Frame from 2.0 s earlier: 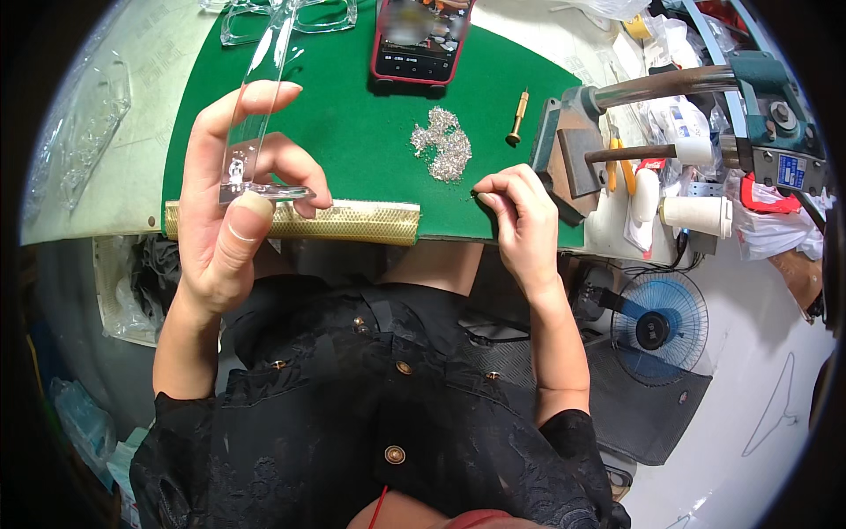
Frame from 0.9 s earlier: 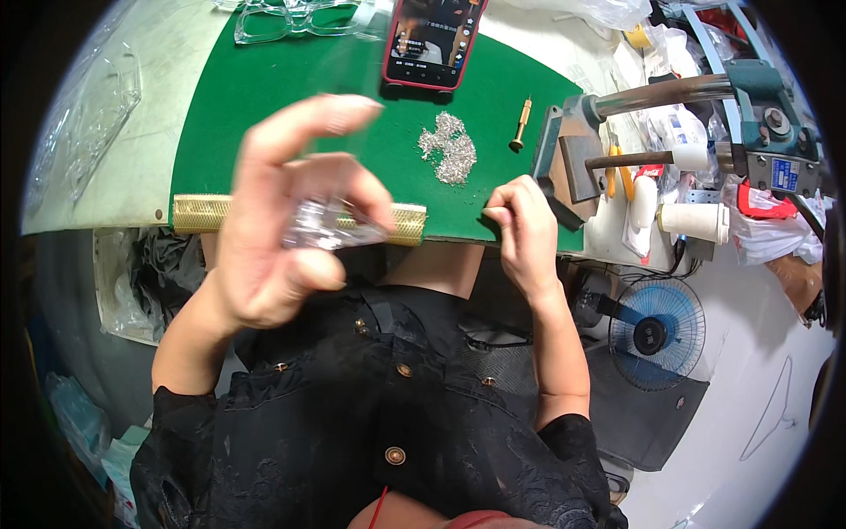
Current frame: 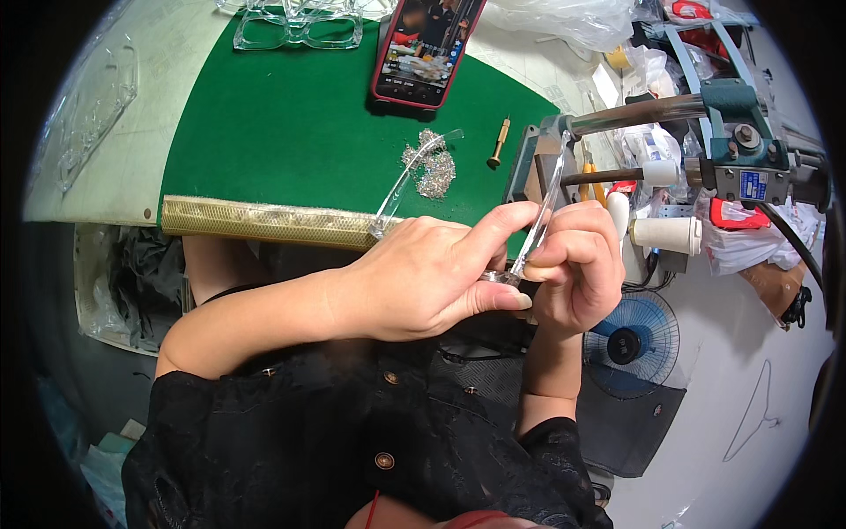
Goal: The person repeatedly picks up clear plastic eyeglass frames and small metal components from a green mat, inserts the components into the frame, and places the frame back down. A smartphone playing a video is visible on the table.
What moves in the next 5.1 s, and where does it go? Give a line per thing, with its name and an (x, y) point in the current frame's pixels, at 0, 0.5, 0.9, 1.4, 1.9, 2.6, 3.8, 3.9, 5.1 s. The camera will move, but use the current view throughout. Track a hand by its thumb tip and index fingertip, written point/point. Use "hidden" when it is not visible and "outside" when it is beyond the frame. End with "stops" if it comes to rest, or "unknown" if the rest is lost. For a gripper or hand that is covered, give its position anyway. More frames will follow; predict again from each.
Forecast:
clear plastic eyeglass frame: (489, 272) (489, 270) (490, 271) (492, 268) (493, 261) (607, 210) (624, 189) (613, 186) hidden
left hand: (517, 315)/(530, 202) (517, 310)/(527, 197) (518, 310)/(530, 200) (515, 300)/(532, 206) (511, 287)/(534, 199) (582, 218)/(572, 203) (605, 201)/(594, 189) (589, 203)/(580, 190) outside
right hand: (516, 261)/(538, 249) (519, 257)/(539, 244) (523, 259)/(542, 244) (528, 263)/(542, 242) (524, 257)/(542, 239) (645, 212)/(635, 198) (791, 275)/(803, 258) (777, 271)/(790, 258) (548, 220)/(557, 217)

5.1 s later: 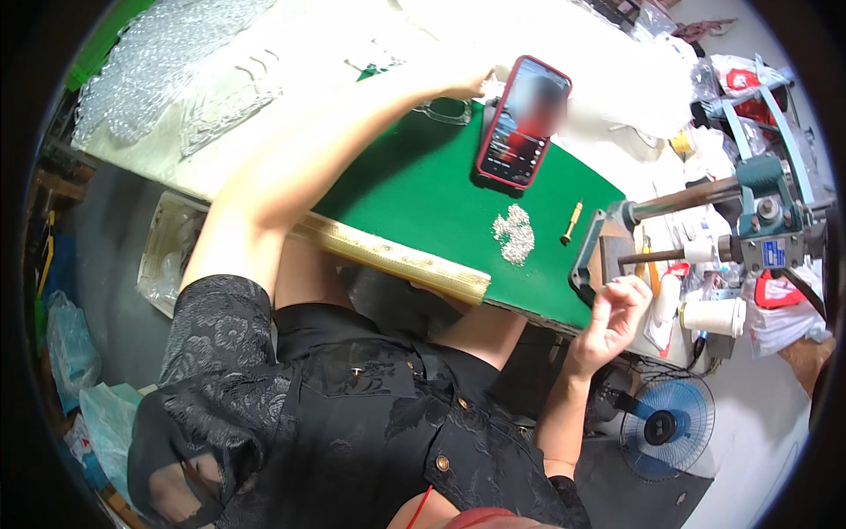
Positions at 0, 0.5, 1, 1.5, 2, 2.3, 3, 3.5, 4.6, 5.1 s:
clear plastic eyeglass frame: hidden hidden (424, 232) (420, 232) (420, 232) (422, 233) (509, 296) (542, 313) stops
left hand: (495, 85)/(494, 64) outside (446, 261)/(455, 169) (448, 266)/(458, 181) (452, 261)/(457, 181) (453, 263)/(459, 183) (518, 335)/(555, 246) (551, 345)/(589, 269) (554, 341)/(589, 261) (552, 339)/(585, 257)
right hand: (603, 292)/(610, 289) (541, 296)/(537, 270) (532, 289)/(534, 277) (537, 284)/(535, 278) (539, 287)/(535, 278) (534, 288)/(536, 280) (573, 290)/(575, 296) (561, 312)/(582, 307) (571, 316)/(583, 306) (576, 311)/(592, 306)

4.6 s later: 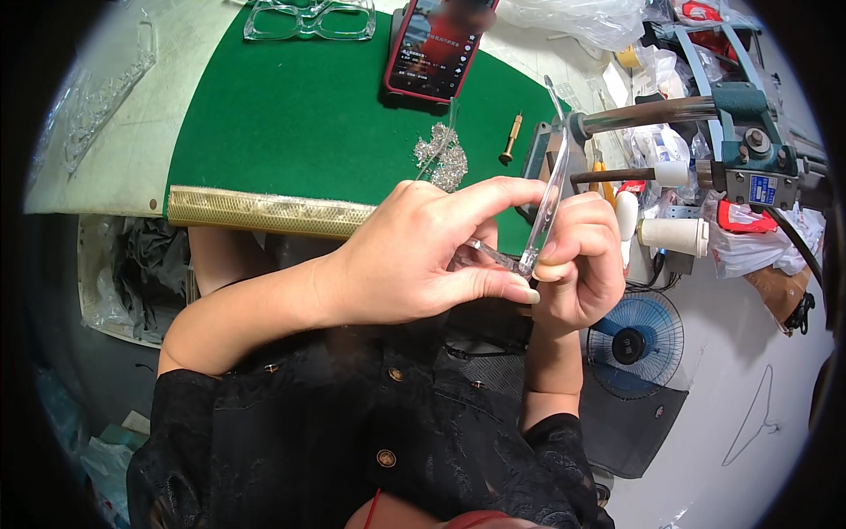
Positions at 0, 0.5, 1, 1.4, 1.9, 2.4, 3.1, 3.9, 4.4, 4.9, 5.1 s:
clear plastic eyeglass frame: (489, 251) (487, 252) (492, 247) (491, 241) (549, 204) (648, 198) (647, 182) (374, 151) (141, 173) (244, 134) (265, 144)
press lever with red ball knob: (798, 242) (798, 242) (798, 242) (798, 242) (798, 242) (798, 242) (808, 254) (783, 229) stops
left hand: (512, 293)/(547, 187) (508, 290)/(540, 182) (517, 291)/(545, 187) (518, 286)/(544, 187) (556, 231)/(586, 158) (629, 205)/(638, 200) (634, 190)/(637, 184) (333, 205)/(417, 106) (84, 91)/(105, 54) (268, 134)/(286, 20) (293, 155)/(297, 26)
right hand: (533, 266)/(545, 247) (538, 258)/(556, 247) (522, 274)/(540, 234) (522, 269)/(540, 222) (574, 229)/(586, 174) (672, 205)/(667, 196) (805, 288)/(812, 255) (453, 246)/(452, 198) (478, 224)/(479, 199) (471, 205)/(472, 197) (470, 200)/(472, 194)

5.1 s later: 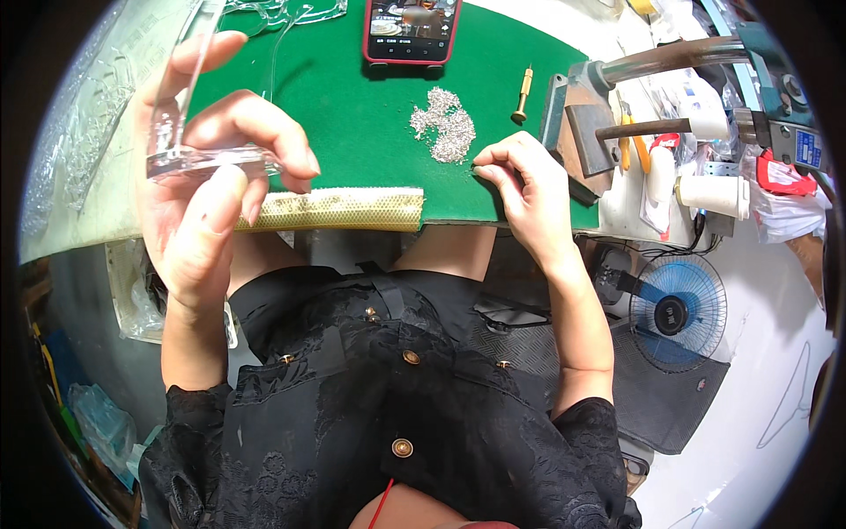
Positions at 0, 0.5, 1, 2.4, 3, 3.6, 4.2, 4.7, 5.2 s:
clear plastic eyeglass frame: (209, 159) (232, 156) (247, 161) (508, 249) (506, 248) (505, 246) (500, 244) (502, 244) (525, 215)
left hand: (222, 170)/(228, 28) (182, 170)/(251, 42) (209, 174)/(261, 51) (545, 287)/(545, 140) (543, 290)/(542, 141) (546, 292)/(542, 141) (542, 288)/(535, 141) (543, 287)/(535, 142) (554, 242)/(549, 109)
right hand: (485, 168)/(486, 161) (489, 174)/(487, 167) (486, 174)/(483, 166) (537, 220)/(564, 215) (533, 222)/(561, 209) (543, 229)/(560, 205) (534, 221)/(556, 205) (540, 226)/(558, 208) (567, 229)/(565, 179)

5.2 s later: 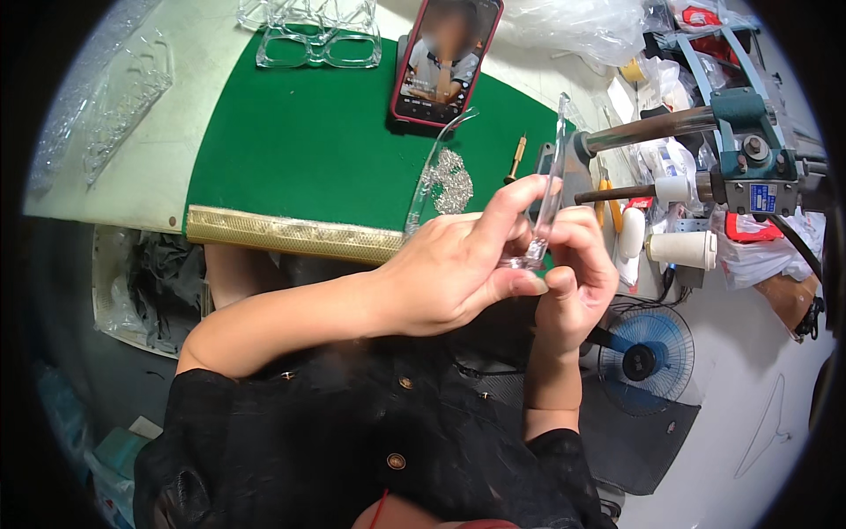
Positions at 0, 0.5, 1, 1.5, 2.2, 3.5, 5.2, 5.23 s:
clear plastic eyeglass frame: (513, 261) (623, 233) (650, 210) (651, 212) (82, 256) hidden hidden hidden
clear plastic eyeglass frame: (319, 50) (319, 50) (319, 50) (319, 50) (319, 50) (221, 90) (494, 275) (494, 275)
press lever with red ball knob: (798, 247) (798, 247) (798, 247) (770, 315) (800, 252) stops
left hand: (534, 283)/(539, 177) (600, 238)/(587, 224) (635, 218)/(618, 207) (641, 220)/(624, 212) (68, 251)/(89, 237) (276, 10)/(292, 21) (499, 303)/(539, 210) (497, 303)/(537, 211)
right hand: (546, 271)/(546, 234) (658, 234)/(649, 216) (681, 205)/(679, 202) (768, 329)/(771, 317) (599, 234)/(618, 222) (490, 237)/(490, 221) (524, 274)/(545, 264) (524, 276)/(545, 264)

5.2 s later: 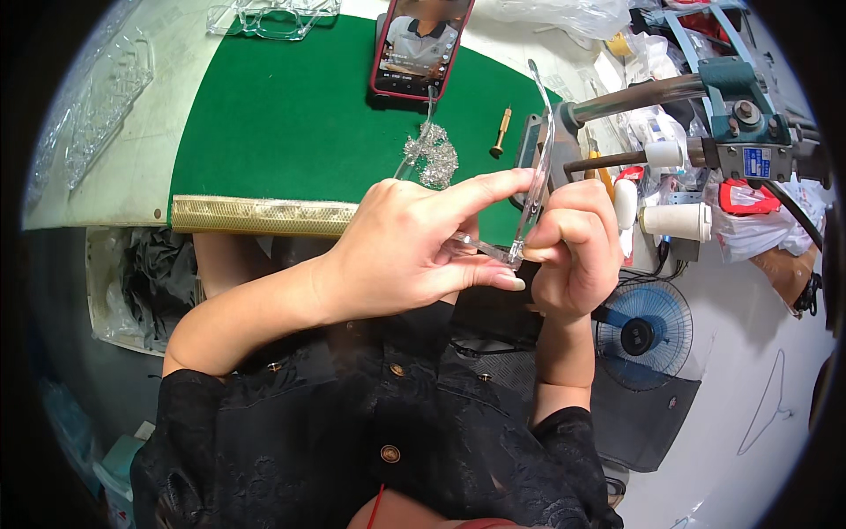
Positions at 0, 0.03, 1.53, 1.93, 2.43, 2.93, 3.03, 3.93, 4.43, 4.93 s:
clear plastic eyeglass frame: (482, 246) (482, 246) hidden (477, 237) (475, 228) (491, 221) (508, 213) (638, 157) (636, 157) (463, 169)
press lever with red ball knob: (798, 218) (798, 218) (798, 218) (798, 218) (798, 218) (798, 218) (798, 218) (798, 218) (772, 268) (798, 217)
right hand: (512, 241)/(533, 230) (512, 242)/(533, 230) (521, 246)/(534, 235) (531, 294)/(543, 225) (509, 309)/(524, 205) (560, 252)/(549, 190) (560, 235)/(546, 176) (663, 173)/(655, 169) (776, 291)/(777, 269) (536, 221)/(543, 187)

